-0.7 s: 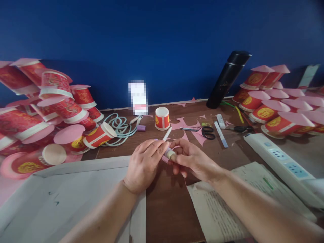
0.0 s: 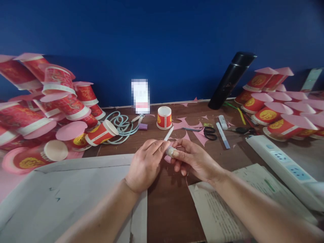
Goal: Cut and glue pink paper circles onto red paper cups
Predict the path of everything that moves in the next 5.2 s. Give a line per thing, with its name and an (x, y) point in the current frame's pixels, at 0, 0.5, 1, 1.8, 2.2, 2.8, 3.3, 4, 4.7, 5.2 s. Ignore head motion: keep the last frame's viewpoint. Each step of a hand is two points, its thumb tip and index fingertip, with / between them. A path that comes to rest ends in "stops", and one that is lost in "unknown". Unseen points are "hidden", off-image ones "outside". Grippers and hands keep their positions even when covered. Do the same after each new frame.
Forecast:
purple and white glue stick: (169, 151) (164, 146) (169, 150) (170, 154) (168, 150) (154, 147) (151, 143) stops
left hand: (164, 153)/(171, 144) (161, 149)/(163, 141) (165, 153)/(168, 144) (167, 157)/(174, 147) (164, 153)/(168, 146) (156, 149)/(157, 145) (154, 147)/(152, 138) (163, 155)/(158, 145) (160, 167)/(163, 172) (160, 167)/(164, 172)
right hand: (172, 151)/(172, 148) (179, 144)/(179, 144) (175, 150)/(173, 146) (173, 155)/(173, 150) (180, 148)/(178, 145) (178, 156)/(181, 157) (182, 159)/(184, 163) (179, 162)/(183, 164) (176, 158)/(180, 160) (179, 160)/(182, 162)

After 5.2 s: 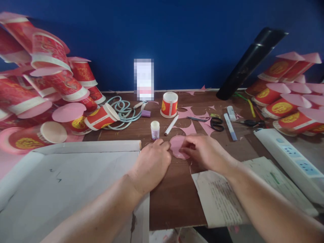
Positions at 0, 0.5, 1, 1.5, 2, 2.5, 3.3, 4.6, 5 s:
pink paper circle: (179, 146) (180, 147) (180, 147) (180, 146) (179, 147) (177, 144) (182, 146) (189, 140) (186, 140)
left hand: (164, 155)/(167, 160) (164, 154)/(168, 159) (169, 151)/(168, 158) (170, 152)/(167, 159) (168, 153)/(169, 159) (167, 153)/(167, 159) (170, 151)/(169, 156) (179, 142)/(177, 147) (177, 146)/(179, 152)
right hand: (183, 149)/(186, 151) (186, 142)/(187, 143) (185, 142)/(183, 146) (182, 143)/(182, 138) (185, 146)/(184, 147) (181, 153)/(183, 158) (185, 140)/(185, 141) (193, 140)/(189, 136) (196, 125)/(195, 119)

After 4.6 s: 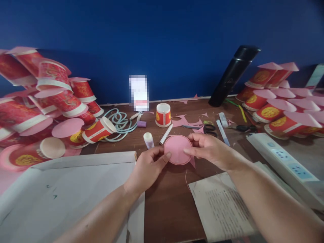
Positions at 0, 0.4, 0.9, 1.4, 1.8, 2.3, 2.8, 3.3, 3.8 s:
purple and white glue stick: (149, 141) (149, 141) (148, 141) (191, 144) (186, 144) (184, 148) stops
pink paper circle: (178, 150) (176, 150) (182, 164) (170, 142) (164, 139) (167, 139) (167, 139) (165, 140) (165, 140)
left hand: (171, 151)/(170, 156) (170, 155)/(172, 161) (171, 164)/(167, 170) (165, 148)/(163, 155) (162, 147)/(164, 147) (163, 148)/(163, 149) (165, 151)/(169, 151) (165, 148)/(168, 152) (165, 148)/(165, 150)
right hand: (184, 149)/(181, 145) (186, 135)/(186, 128) (148, 143)/(150, 136) (189, 146)/(185, 132) (181, 148)/(180, 137) (179, 151)/(176, 143) stops

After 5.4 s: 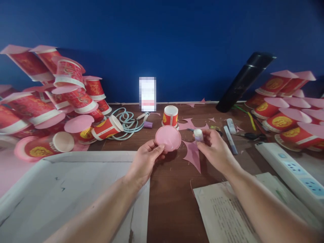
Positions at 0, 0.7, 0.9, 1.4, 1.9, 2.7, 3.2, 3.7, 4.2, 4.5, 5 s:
purple and white glue stick: (199, 136) (208, 142) stops
pink paper circle: (168, 138) (168, 138) (169, 139) (175, 144) (175, 146) (175, 145) (175, 145) (171, 144) (168, 142) (171, 144) (169, 147)
left hand: (167, 144)/(167, 146) (166, 144)/(167, 146) (167, 145)/(167, 147) (169, 148)/(170, 150) (170, 148)/(165, 157) (172, 150)/(169, 155) (174, 152)/(170, 155) (174, 152)/(170, 145) (170, 148)/(169, 144) (173, 150)/(173, 148) (173, 149)/(172, 146)
right hand: (196, 140)/(199, 132) (199, 140)/(204, 125) (208, 149)/(213, 135) (182, 146)/(182, 154) (181, 149)/(184, 158) (179, 150)/(185, 160) (179, 151)/(182, 158) (179, 150)/(178, 156) (170, 161)/(170, 160) (171, 158)/(172, 160) (171, 158)/(170, 159)

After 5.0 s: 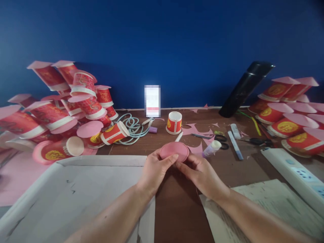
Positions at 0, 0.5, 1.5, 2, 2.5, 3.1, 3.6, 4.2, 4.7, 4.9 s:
pink paper circle: (175, 152) (175, 154) (177, 153) (178, 154) (161, 141) (161, 138) stops
left hand: (179, 153)/(177, 151) (180, 154)/(177, 154) (178, 153)/(176, 153) (179, 156)/(178, 155) (166, 144)/(164, 142) (161, 143)/(158, 139) (163, 146)/(158, 135) (163, 149)/(157, 135) (161, 147)/(159, 136) (162, 147)/(162, 138)
right hand: (176, 162)/(175, 163) (177, 162)/(173, 160) (178, 161)/(176, 161) (178, 162)/(176, 159) (178, 162)/(175, 153) (182, 163)/(177, 154) (180, 167)/(175, 160) (247, 137)/(263, 120) (202, 147)/(213, 128) (206, 149)/(214, 129)

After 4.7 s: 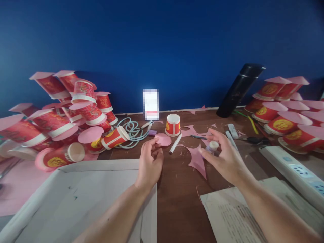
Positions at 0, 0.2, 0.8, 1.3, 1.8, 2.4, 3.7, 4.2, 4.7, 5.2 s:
purple and white glue stick: (211, 148) (212, 148) (209, 143) (217, 146) (206, 151) (216, 144) (211, 142) (207, 156) (202, 193) (205, 194)
red paper cup: (173, 125) (173, 125) (176, 125) (185, 157) stops
left hand: (161, 150)/(159, 139) (161, 150)/(161, 140) (183, 124)/(172, 118) (189, 161)/(180, 145) (186, 160)/(180, 143) (186, 162)/(181, 144) (188, 163)/(182, 144) (199, 173)/(185, 145) (204, 198)/(206, 182) (205, 198)/(207, 185)
right hand: (201, 148)/(210, 129) (205, 150)/(211, 130) (205, 145)/(207, 133) (216, 144)/(214, 125) (209, 147)/(200, 140) (215, 146)/(220, 136) (217, 139)/(214, 133) (212, 145)/(205, 142) (214, 197)/(198, 187) (217, 203)/(191, 179)

